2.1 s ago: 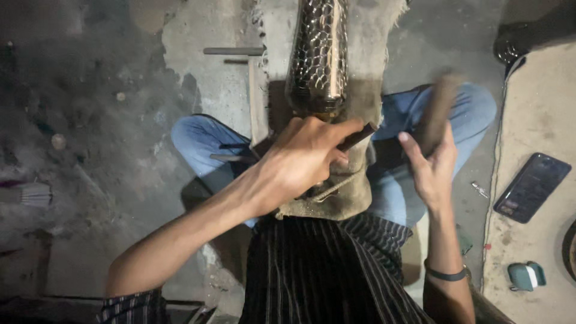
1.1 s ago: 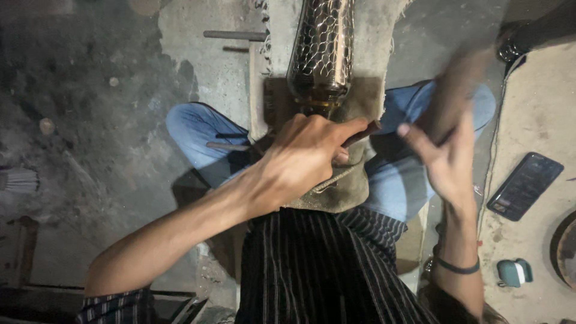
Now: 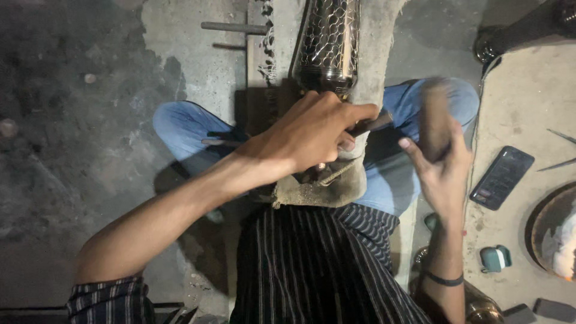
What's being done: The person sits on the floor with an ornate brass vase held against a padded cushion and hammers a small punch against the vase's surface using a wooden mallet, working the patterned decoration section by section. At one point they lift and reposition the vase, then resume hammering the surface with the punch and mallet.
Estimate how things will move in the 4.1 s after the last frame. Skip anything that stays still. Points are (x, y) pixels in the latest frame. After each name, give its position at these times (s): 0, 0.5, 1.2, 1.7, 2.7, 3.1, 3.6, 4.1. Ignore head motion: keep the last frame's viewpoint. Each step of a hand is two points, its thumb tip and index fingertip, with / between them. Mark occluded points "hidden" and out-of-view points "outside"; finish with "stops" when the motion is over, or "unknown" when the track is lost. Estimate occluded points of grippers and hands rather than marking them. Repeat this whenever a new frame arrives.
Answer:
wooden mallet stick: (435, 121) (427, 118) (387, 85) (330, 96) (404, 109) (422, 127) (469, 136) (420, 132)
small metal punch: (369, 126) (365, 130) (338, 124) (316, 137) (348, 131) (364, 137) (368, 134) (367, 141)
left hand: (344, 137)/(367, 122) (351, 137)/(373, 117) (329, 137)/(343, 110) (321, 145)/(315, 134) (340, 138)/(357, 114) (351, 148)/(373, 123) (350, 141)/(376, 122) (351, 144)/(376, 127)
right hand: (402, 141)/(436, 112) (411, 128)/(451, 98) (404, 119)/(392, 66) (387, 93)/(365, 54) (415, 117)/(453, 77) (413, 138)/(457, 101) (415, 157)/(457, 139) (418, 152)/(459, 110)

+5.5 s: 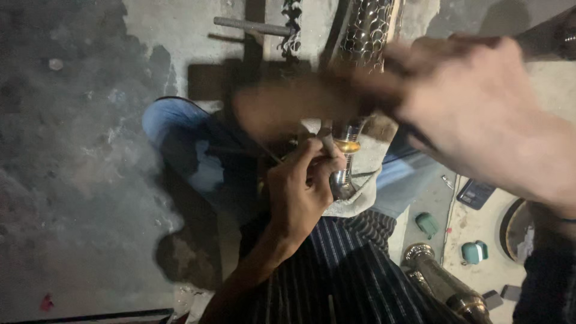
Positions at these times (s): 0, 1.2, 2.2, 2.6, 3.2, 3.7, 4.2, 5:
wooden mallet stick: (320, 99) (481, 110) (439, 165) (496, 149) (439, 139) (418, 125) (382, 104) (464, 83)
small metal punch: (330, 148) (373, 141) (382, 168) (378, 150) (375, 157) (355, 148) (329, 143) (348, 147)
left hand: (333, 155)/(334, 151) (361, 151)/(373, 134) (365, 173)/(393, 158) (364, 150)/(385, 135) (358, 160)/(383, 147) (353, 152)/(357, 141) (333, 149)/(331, 145) (342, 158)/(341, 164)
right hand: (430, 116)/(346, 79) (446, 139)/(479, 121) (438, 182)/(468, 156) (436, 173)/(489, 147) (443, 161)/(464, 116) (457, 154)/(439, 97) (464, 119)/(409, 62) (425, 121)/(461, 57)

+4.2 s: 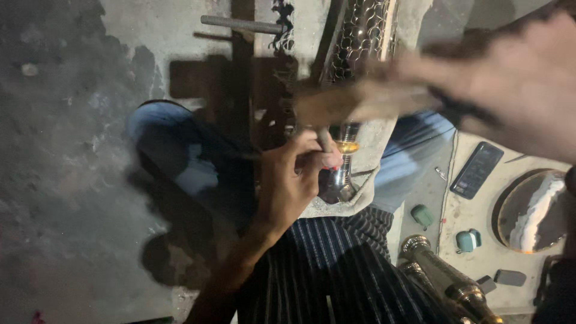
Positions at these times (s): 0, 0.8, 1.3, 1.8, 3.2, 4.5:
wooden mallet stick: (378, 101) (465, 79) (533, 132) (403, 168) (479, 119) (426, 37)
small metal punch: (326, 144) (345, 146) (358, 158) (333, 152) (377, 164) (327, 139)
left hand: (330, 150)/(328, 146) (340, 158)/(338, 165) (340, 156)/(355, 151) (335, 162)/(336, 165) (358, 159)/(383, 156) (324, 151)/(332, 158)
right hand: (461, 114)/(404, 56) (425, 119)/(462, 52) (461, 149)/(468, 136) (401, 190)/(407, 155) (458, 139)/(501, 103) (428, 113)/(407, 71)

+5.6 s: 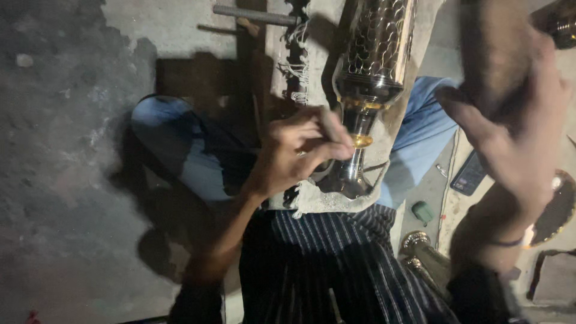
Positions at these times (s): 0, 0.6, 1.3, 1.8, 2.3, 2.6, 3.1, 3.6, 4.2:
wooden mallet stick: (495, 54) (560, 83) (478, 89) (424, 144) (484, 98) (426, 121) (449, 87) (418, 70) (362, 71)
small metal punch: (333, 131) (363, 141) (364, 144) (358, 153) (366, 143) (357, 145) (348, 144) (336, 136) (321, 123)
left hand: (342, 148)/(340, 143) (359, 150)/(361, 144) (352, 148)/(357, 136) (352, 156)/(365, 159) (356, 145)/(368, 145) (349, 144)/(361, 153) (346, 144)/(359, 143) (338, 144)/(338, 147) (338, 138)/(330, 131)
right hand: (448, 108)/(501, 51) (492, 115)/(529, 64) (454, 126)/(480, 61) (451, 163)/(453, 98) (470, 144)/(497, 103) (485, 141)/(480, 104) (445, 119)/(458, 62) (442, 97)/(419, 48) (411, 83)/(372, 43)

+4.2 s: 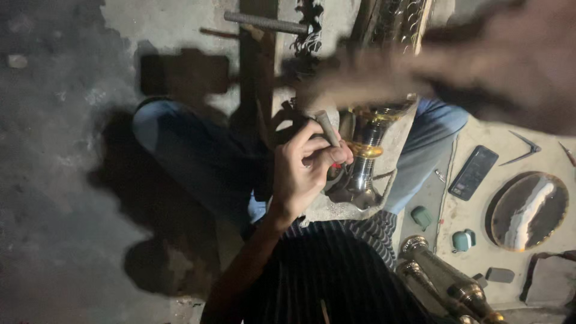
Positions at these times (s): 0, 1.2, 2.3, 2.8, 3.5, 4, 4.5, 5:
wooden mallet stick: (373, 83) (381, 235) (502, 111) (485, 117) (463, 121) (489, 117) (556, 99) (475, 124)
small metal punch: (330, 132) (337, 130) (410, 157) (406, 153) (405, 147) (410, 139) (414, 145) (425, 143)
ornate brass vase with honeycomb pattern: (385, 59) (388, 77) stops
left hand: (347, 147)/(339, 140) (361, 140)/(346, 132) (404, 168)/(416, 143) (395, 161)/(413, 144) (388, 153)/(412, 139) (389, 150)/(414, 132) (396, 156)/(416, 141) (417, 155)/(444, 131)
right hand: (423, 96)/(383, 55) (392, 223)/(390, 199) (462, 120)/(471, 103) (460, 133)/(495, 99) (496, 137)/(507, 108) (472, 138)/(502, 94) (482, 136)/(501, 99) (439, 115)/(455, 113)

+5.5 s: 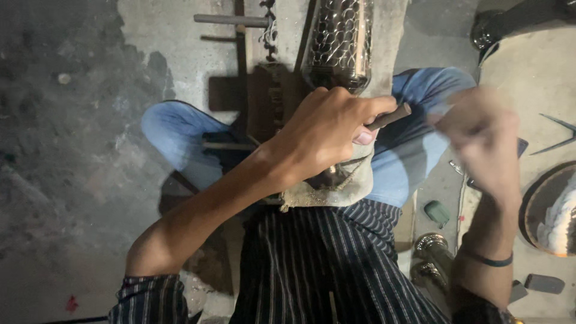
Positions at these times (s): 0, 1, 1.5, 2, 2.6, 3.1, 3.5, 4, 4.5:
wooden mallet stick: (470, 115) (513, 34) (430, 76) (458, 58) (475, 94) (490, 32) (400, 72) (473, 69) (449, 101)
small metal punch: (385, 120) (357, 120) (357, 122) (341, 126) (318, 128) (324, 128) (331, 127) (304, 110) (362, 119)
left hand: (375, 133)/(395, 106) (352, 132)/(355, 114) (349, 133)/(356, 111) (331, 139)/(341, 139) (325, 138)/(327, 117) (327, 135)/(330, 113) (328, 136)/(334, 111) (321, 116)/(322, 114) (356, 134)/(372, 101)
right hand: (434, 120)/(454, 105) (433, 77)/(469, 22) (443, 86)/(452, 48) (434, 89)/(436, 20) (424, 83)/(458, 70) (431, 74)/(463, 11) (439, 77)/(413, 17) (434, 102)/(457, 66) (409, 106)/(420, 104)

